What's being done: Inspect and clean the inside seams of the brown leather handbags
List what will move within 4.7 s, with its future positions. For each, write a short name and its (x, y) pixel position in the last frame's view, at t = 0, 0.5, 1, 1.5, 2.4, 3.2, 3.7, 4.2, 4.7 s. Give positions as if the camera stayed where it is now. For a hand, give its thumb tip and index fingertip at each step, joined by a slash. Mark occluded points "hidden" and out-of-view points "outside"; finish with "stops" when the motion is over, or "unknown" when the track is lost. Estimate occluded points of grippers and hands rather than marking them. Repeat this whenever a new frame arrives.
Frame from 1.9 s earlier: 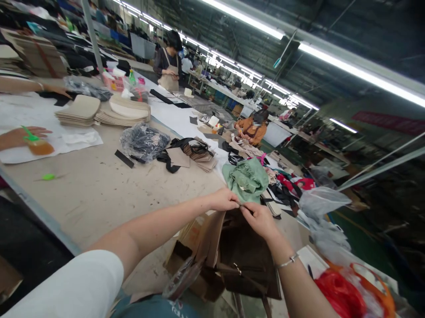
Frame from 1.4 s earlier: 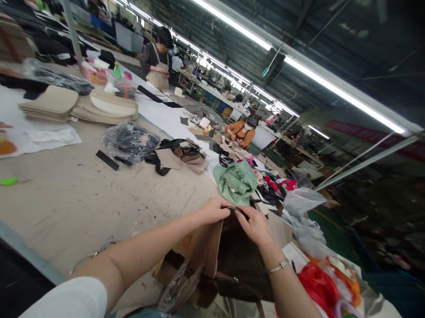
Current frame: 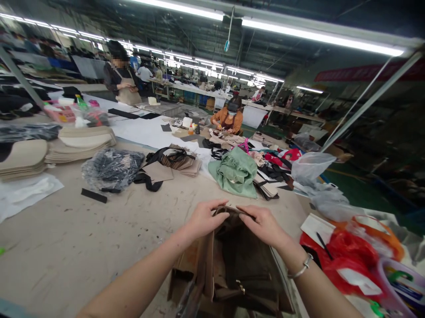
brown leather handbag: (239, 263) (239, 263) (239, 267) (238, 267) (234, 266) (223, 254) (219, 279) (231, 275) (221, 272)
left hand: (225, 214)/(228, 204) (227, 207)/(229, 209) (227, 208)/(227, 210) (228, 210)/(229, 213) (228, 216)/(231, 208) (215, 196)/(212, 198) unknown
right hand: (241, 217)/(233, 209) (241, 213)/(238, 220) (245, 217)/(238, 218) (244, 216)/(242, 220) (239, 213)/(235, 218) (287, 273)/(273, 264) outside/(261, 294) (260, 309)/(256, 287) (239, 317)/(246, 267)

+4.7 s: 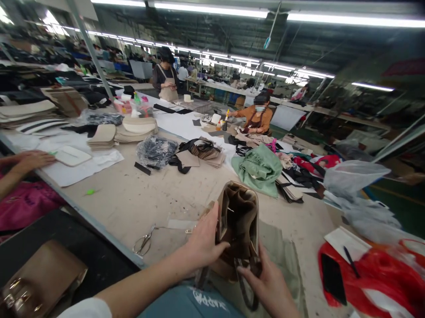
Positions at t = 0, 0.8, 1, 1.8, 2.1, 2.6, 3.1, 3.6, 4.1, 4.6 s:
left hand: (225, 246)/(218, 205) (215, 223)/(218, 209) (214, 220)/(217, 208) (212, 220)/(216, 207) (211, 219)/(216, 206) (212, 219)/(215, 210) (213, 218)/(217, 215) (218, 204)/(213, 209) (217, 203)/(211, 211) (221, 206)/(212, 209)
right hand: (247, 264)/(258, 234) (227, 206)/(226, 207) (227, 205)/(228, 207) (225, 201)/(227, 203) (224, 200)/(227, 202) (225, 200)/(229, 202) (225, 201)/(227, 203) (226, 202)/(223, 195) (232, 194)/(227, 187) (232, 192)/(233, 195)

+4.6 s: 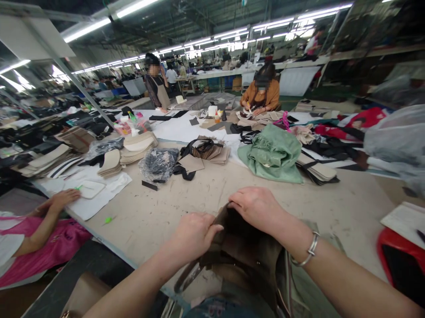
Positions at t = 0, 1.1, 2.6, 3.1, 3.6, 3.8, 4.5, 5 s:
brown leather handbag: (242, 254) (243, 248) (244, 244) (242, 243) (254, 218) (255, 223) (259, 284) (255, 251)
left hand: (221, 226)/(212, 229) (227, 210)/(221, 217) (239, 198)/(233, 197) (238, 192)/(230, 194) (223, 176)/(219, 182) (217, 197)/(213, 203) (270, 292)/(261, 237) (262, 268)/(260, 247)
right hand: (232, 204)/(235, 207) (243, 198)/(243, 196) (289, 280)/(302, 236) (285, 290)/(298, 250) (306, 209)/(300, 182) (306, 201)/(294, 178) (293, 247)/(278, 234) (293, 230)/(283, 218)

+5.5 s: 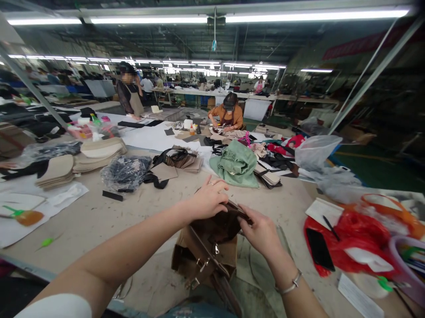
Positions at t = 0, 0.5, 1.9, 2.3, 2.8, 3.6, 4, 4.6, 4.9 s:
brown leather handbag: (214, 237) (213, 232) (209, 230) (210, 236) (213, 235) (213, 233) (214, 232) (211, 227) (210, 228)
left hand: (227, 211)/(225, 205) (225, 201)/(223, 203) (218, 200)/(214, 201) (220, 196)/(215, 197) (219, 199)/(216, 198) (219, 196)/(216, 197) stops
right hand: (243, 219)/(238, 206) (235, 213)/(233, 206) (234, 209)/(236, 214) (234, 209)/(234, 211) (236, 208)/(236, 208) (237, 207)/(234, 202) (244, 212)/(243, 196) (240, 205)/(237, 204) (232, 204)/(233, 194)

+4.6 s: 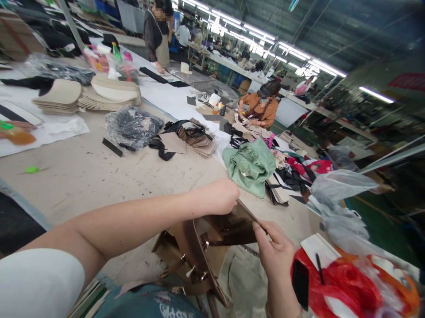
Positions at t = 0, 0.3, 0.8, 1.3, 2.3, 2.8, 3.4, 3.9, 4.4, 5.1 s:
brown leather handbag: (212, 237) (211, 238) (210, 238) (209, 236) (208, 238) (213, 241) (209, 258) (211, 256) (211, 256) (220, 250)
left hand: (235, 202)/(229, 202) (235, 202)/(230, 202) (235, 207)/(226, 201) (230, 199)/(223, 198) (229, 201)/(225, 198) (192, 219)/(216, 206) (227, 219)/(225, 211) (231, 206)/(226, 206) (231, 205)/(228, 203) (225, 253)/(227, 199)
right hand: (256, 226)/(253, 223) (249, 223)/(252, 209) (242, 210)/(239, 216) (241, 211)/(241, 220) (235, 209)/(239, 219) (237, 212)/(241, 222) (240, 227)/(246, 239) (238, 227)/(247, 242) (238, 227)/(246, 242) (236, 215)/(240, 227)

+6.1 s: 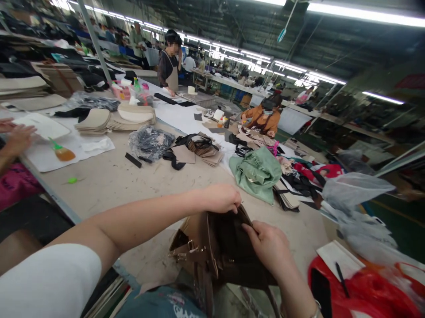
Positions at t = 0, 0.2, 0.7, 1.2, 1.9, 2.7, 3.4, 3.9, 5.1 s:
left hand: (235, 212)/(234, 210) (238, 209)/(234, 207) (239, 207)/(235, 205) (239, 204)/(236, 204) (231, 222)/(241, 189) (230, 211)/(235, 200) (234, 207)/(235, 205) (236, 204)/(235, 204) (239, 205)/(236, 204)
right hand: (247, 225)/(254, 237) (246, 226)/(254, 239) (241, 228)/(253, 239) (246, 222)/(250, 234) (246, 212)/(250, 222) (241, 216)/(247, 227) (242, 216)/(251, 229) (240, 217)/(242, 206) (248, 225)/(256, 241)

